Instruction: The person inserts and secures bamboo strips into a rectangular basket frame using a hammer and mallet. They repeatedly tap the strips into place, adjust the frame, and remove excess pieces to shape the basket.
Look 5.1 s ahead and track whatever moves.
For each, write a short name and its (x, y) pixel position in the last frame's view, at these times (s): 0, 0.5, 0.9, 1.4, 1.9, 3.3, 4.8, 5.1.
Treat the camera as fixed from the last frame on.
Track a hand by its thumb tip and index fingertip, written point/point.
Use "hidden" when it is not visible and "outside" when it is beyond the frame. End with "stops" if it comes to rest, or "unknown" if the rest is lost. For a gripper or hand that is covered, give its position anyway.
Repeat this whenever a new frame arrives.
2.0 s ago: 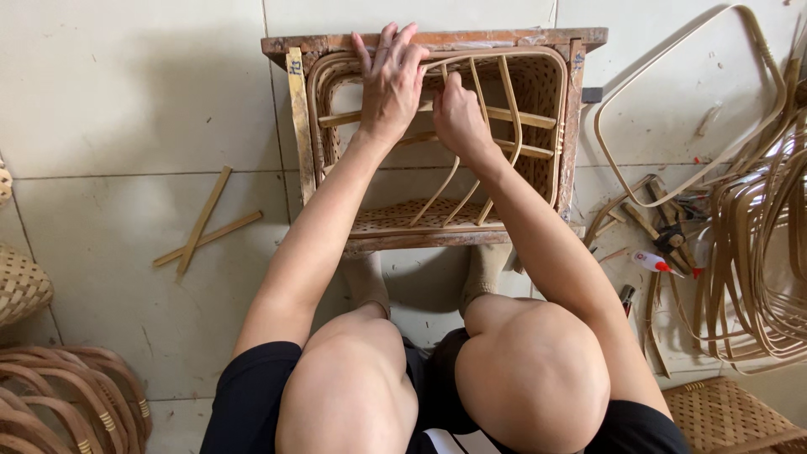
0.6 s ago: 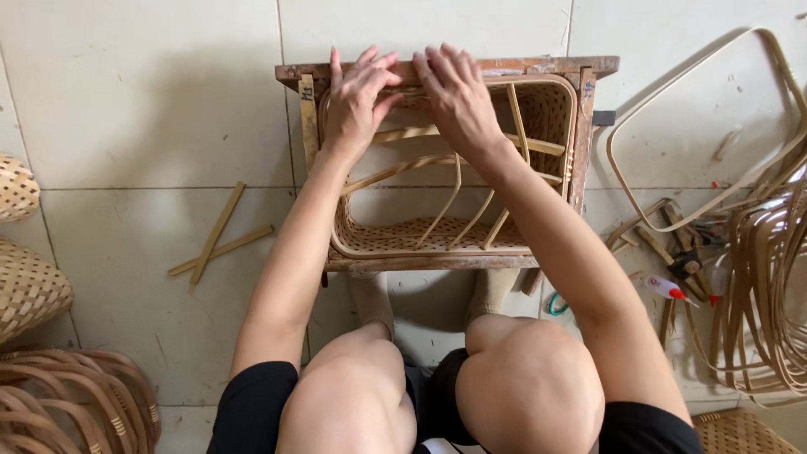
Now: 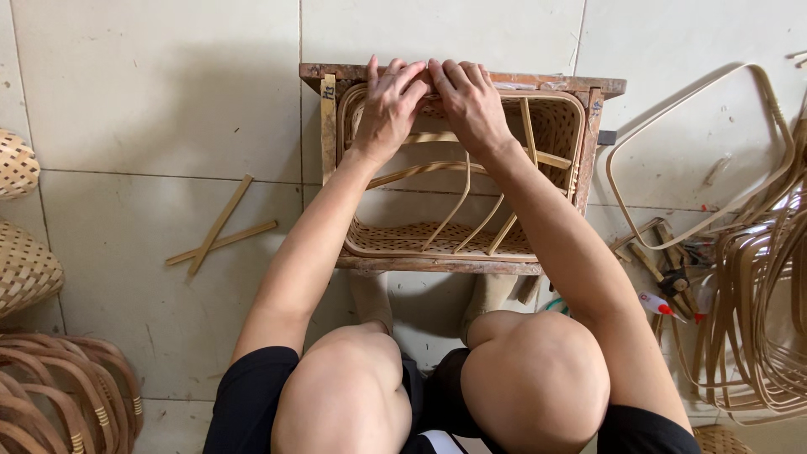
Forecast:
long bent bamboo strip: (448, 136) (448, 136) (448, 136) (448, 136) (448, 136) (448, 136) (450, 122) (665, 64)
left hand: (415, 95)/(423, 90) (418, 93)/(424, 91) (417, 93)/(420, 91) (421, 89)/(421, 89) (422, 102)/(420, 94) (345, 194)/(320, 169) (350, 195)/(331, 171) (394, 142)/(366, 94)
right hand: (447, 94)/(436, 58) (446, 95)/(437, 61) (447, 95)/(437, 62) (448, 94)/(437, 62) (463, 116)/(462, 84) (349, 205)/(358, 188) (322, 158)/(355, 158) (638, 23)/(606, 43)

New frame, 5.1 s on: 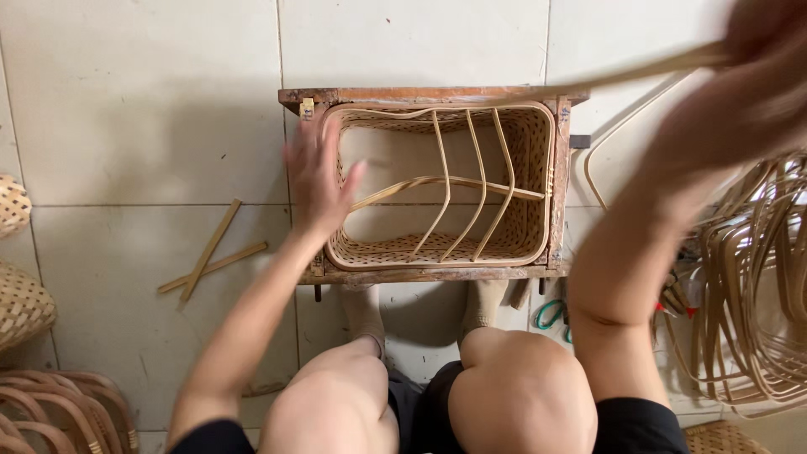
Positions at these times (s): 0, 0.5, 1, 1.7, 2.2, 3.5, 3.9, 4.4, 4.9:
woven basket in wooden clamp frame: (438, 184) (447, 178) (446, 178) (448, 179) (444, 175) (444, 177) (442, 173) (440, 165) (434, 166)
long bent bamboo strip: (618, 76) (609, 160) stops
left hand: (368, 162)/(337, 117) (427, 109)/(428, 76) (444, 109)/(424, 82) (446, 113)/(422, 92) (437, 116)/(420, 86) (421, 80)/(425, 87) (424, 107)/(421, 80) (380, 92)/(390, 91) (390, 96)/(389, 96)
right hand: (582, 42)/(557, 60) (501, 132)/(494, 123) (341, 185)/(333, 171) (340, 187)/(333, 171) (338, 190)/(331, 168) (346, 186)/(335, 166) (346, 183)/(346, 169) (404, 97)/(407, 69) (607, 122)/(608, 115)

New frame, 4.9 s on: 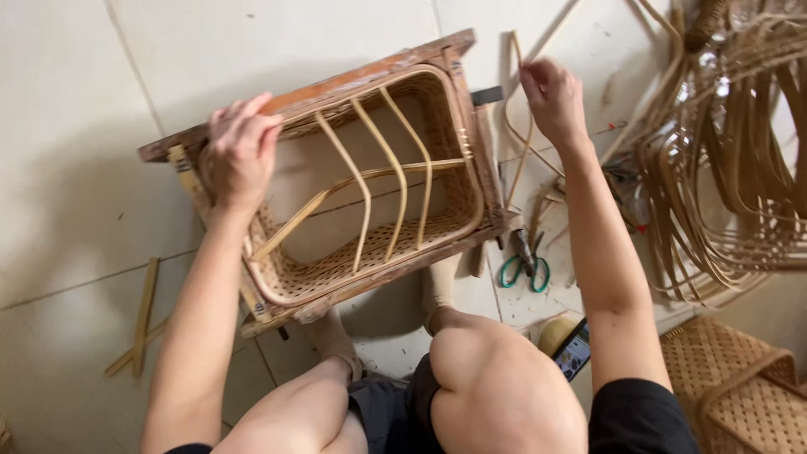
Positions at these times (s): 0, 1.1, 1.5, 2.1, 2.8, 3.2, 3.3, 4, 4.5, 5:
woven basket in wooden clamp frame: (347, 183) (364, 178) (362, 179) (369, 178) (369, 161) (373, 177) (359, 185) (325, 189) stops
short darker bamboo strip: hidden (689, 260) (689, 260) (689, 260) (689, 260) (635, 211) (555, 192) (317, 207) (331, 194) (334, 193)
narrow dark saw blade: hidden (543, 180) (533, 194) stops
left hand: (278, 120)/(276, 122) (255, 131)/(256, 132) (244, 141)/(247, 134) (253, 136)/(257, 129) (249, 138)/(255, 130) (257, 130)/(258, 127) (260, 127)/(258, 129) (269, 113)/(262, 117) stops
right hand: (515, 82)/(513, 74) (532, 226)/(545, 216) (535, 230)/(542, 223) (507, 257)/(503, 258) (658, 261)/(664, 252) (647, 150)/(628, 129) (555, 120)/(535, 110) (281, 122)/(280, 125) (291, 134)/(301, 139) (297, 138)/(300, 131)

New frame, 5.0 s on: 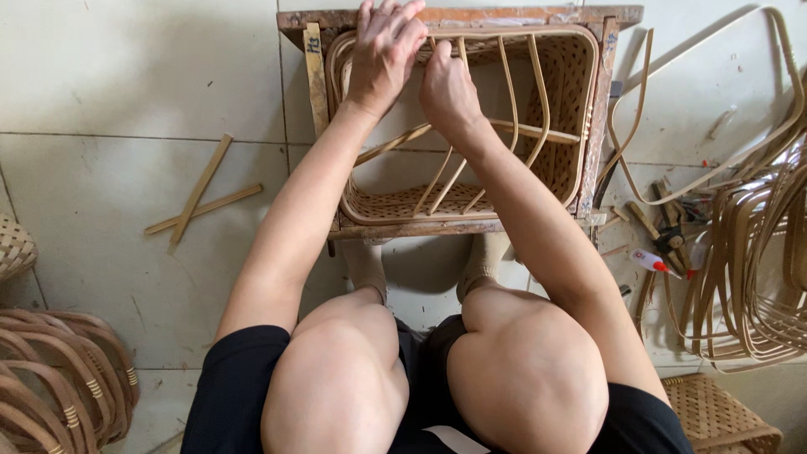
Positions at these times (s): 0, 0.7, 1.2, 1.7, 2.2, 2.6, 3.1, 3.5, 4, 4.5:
wooden-handled hammer: (597, 138) (597, 138) (602, 144) (578, 227) (476, 256) (459, 256) (410, 252) (480, 259) (573, 269) (626, 173)
left hand: (419, 32)/(415, 33) (399, 233)/(405, 212) (383, 227)/(390, 199) (383, 222)/(383, 204) (382, 224)/(379, 206) (368, 212)/(376, 203) (321, 231)/(343, 218) (372, 249)/(396, 227) (366, 243)/(416, 224) (399, 170)/(415, 142)
right hand: (434, 70)/(439, 65) (589, 228)/(597, 213) (597, 204)/(610, 202) (568, 257)/(573, 241) (500, 280)/(497, 249) (491, 277)/(485, 248) (448, 267)/(444, 240) (506, 283)/(506, 259) (574, 292)/(585, 277) (620, 212)/(627, 207)

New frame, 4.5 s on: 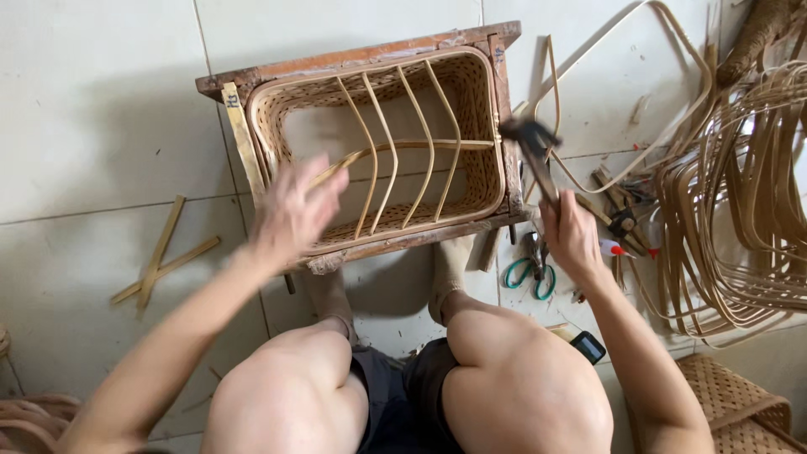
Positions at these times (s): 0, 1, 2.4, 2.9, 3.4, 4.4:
woven basket in wooden clamp frame: (376, 146) (382, 141) (378, 152) (378, 158) (388, 159) (359, 137)
wooden-handled hammer: (540, 166) (372, 78) (544, 220) (518, 254) stops
left hand: (334, 197)/(342, 169) (275, 84)/(284, 77) (236, 154)/(231, 140) (263, 181)/(256, 157) (249, 176)/(245, 155) (201, 142)/(198, 128)
right hand: (546, 202)/(552, 197) (403, 117)/(409, 108) (523, 250)/(542, 245) (563, 184)/(565, 178) (514, 158)/(513, 151) (508, 169)/(502, 149)

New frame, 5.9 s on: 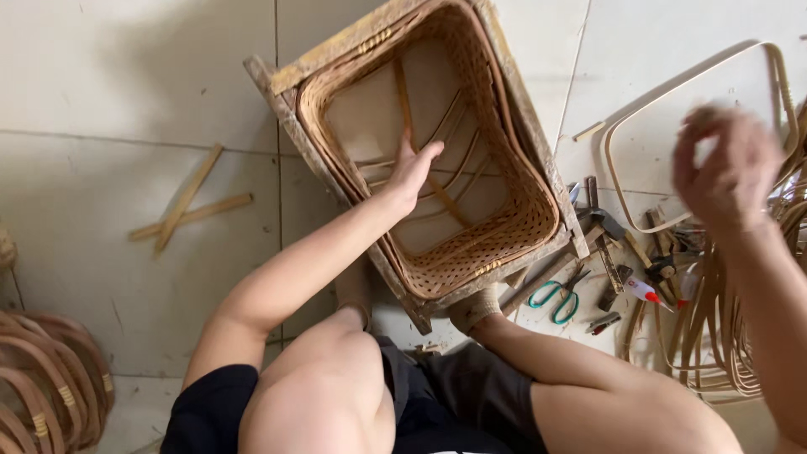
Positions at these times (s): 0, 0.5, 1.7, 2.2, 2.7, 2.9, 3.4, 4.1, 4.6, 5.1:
woven basket in wooden clamp frame: (422, 151) (405, 149) (416, 135) (419, 144) (422, 142) (420, 143) (415, 154) (416, 162) (437, 108) (445, 125)
long bent bamboo strip: hidden (439, 111) (390, 138) (404, 144) (401, 147) (400, 153) stops
left hand: (441, 144)/(404, 122) (448, 141)/(423, 129) (428, 177)/(424, 160) (436, 171)/(431, 162) (441, 167)/(437, 163) (435, 167)/(439, 166) (438, 214)/(445, 209) (310, 41)/(316, 44) (255, 55)/(254, 30) (287, 127)/(283, 101)
right hand: (663, 140)/(662, 132) (427, 71)/(427, 63) (378, 116)/(375, 83) (389, 105)/(393, 93) (382, 109)/(386, 97) (380, 110)/(386, 94) (407, 150)/(398, 139) (500, 259)/(499, 244) (597, 178)/(598, 157) (568, 162)/(576, 141)

